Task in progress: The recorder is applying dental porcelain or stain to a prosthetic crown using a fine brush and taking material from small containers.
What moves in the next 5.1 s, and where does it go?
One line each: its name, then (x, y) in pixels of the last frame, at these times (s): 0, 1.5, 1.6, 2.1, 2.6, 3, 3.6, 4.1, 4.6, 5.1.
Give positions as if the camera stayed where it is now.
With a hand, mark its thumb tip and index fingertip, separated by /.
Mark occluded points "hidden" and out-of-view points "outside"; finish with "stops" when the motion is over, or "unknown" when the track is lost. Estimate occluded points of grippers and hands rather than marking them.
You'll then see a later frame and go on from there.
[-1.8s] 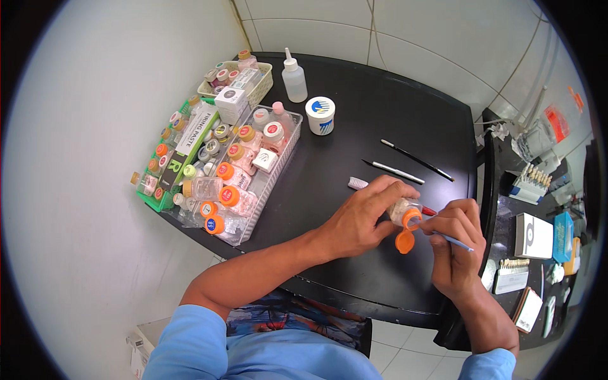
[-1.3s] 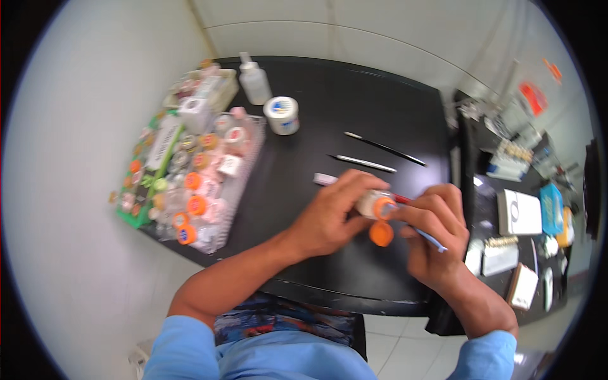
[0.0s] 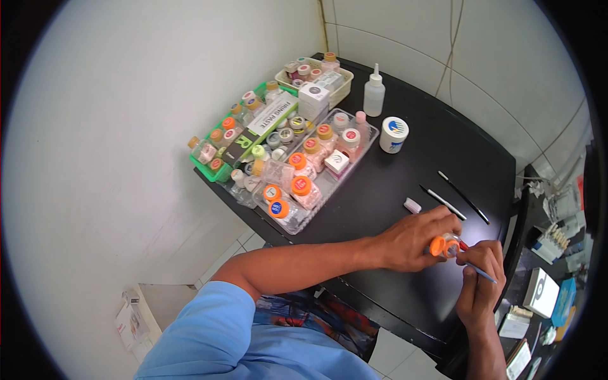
small clear powder bottle with orange flip cap: (447, 246) (430, 243) (433, 244) (435, 240) (435, 237) (434, 239) (434, 239) (437, 235) (441, 233) (432, 234)
thin light blue spatula: (475, 269) (458, 276) (465, 271) (473, 263) (473, 263) (473, 264) (470, 265) (475, 262) (483, 250) (481, 260)
left hand: (448, 258)/(453, 233) (430, 258)/(446, 229) (431, 261)/(447, 235) (432, 259)/(447, 228) (433, 256)/(446, 226) (429, 253)/(444, 225) (429, 252)/(446, 226) (430, 254)/(445, 225) (435, 250)/(451, 220) (435, 258)/(441, 216)
right hand: (459, 261)/(460, 257) (442, 272)/(446, 260) (445, 269)/(450, 258) (456, 259)/(459, 250) (459, 256)/(460, 249) (456, 259)/(457, 253) (453, 261)/(457, 254) (460, 256)/(464, 250) (481, 247)/(468, 245) (473, 252)/(467, 248)

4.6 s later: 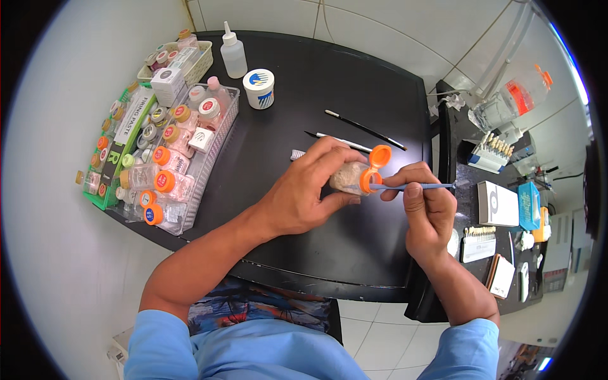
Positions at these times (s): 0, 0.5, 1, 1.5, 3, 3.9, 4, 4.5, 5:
thin light blue spatula: (411, 186) (411, 199) (413, 194) (410, 194) (414, 194) (405, 194) (411, 189) stops
left hand: (354, 199)/(361, 161) (357, 208)/(349, 159) (357, 204)/(345, 162) (352, 201)/(353, 160) (356, 204)/(352, 167) (357, 202)/(343, 162) (358, 199)/(346, 161) (348, 197)/(355, 162) (354, 202)/(341, 158)
right hand: (407, 183)/(390, 185) (398, 192)/(388, 189) (399, 188)/(388, 185) (397, 193)/(382, 190) (402, 188)/(392, 187) (393, 194)/(384, 190) (399, 186)/(388, 179) (403, 187)/(387, 184) (398, 185)/(383, 180)

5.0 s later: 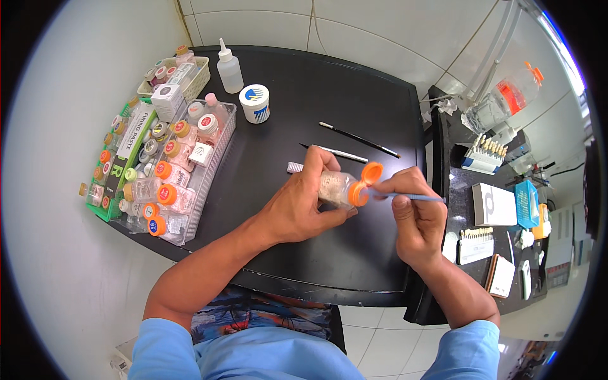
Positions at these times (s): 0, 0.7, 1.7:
right hand: (391, 193)/(377, 188) (392, 191)/(381, 190) (384, 205)/(376, 197)

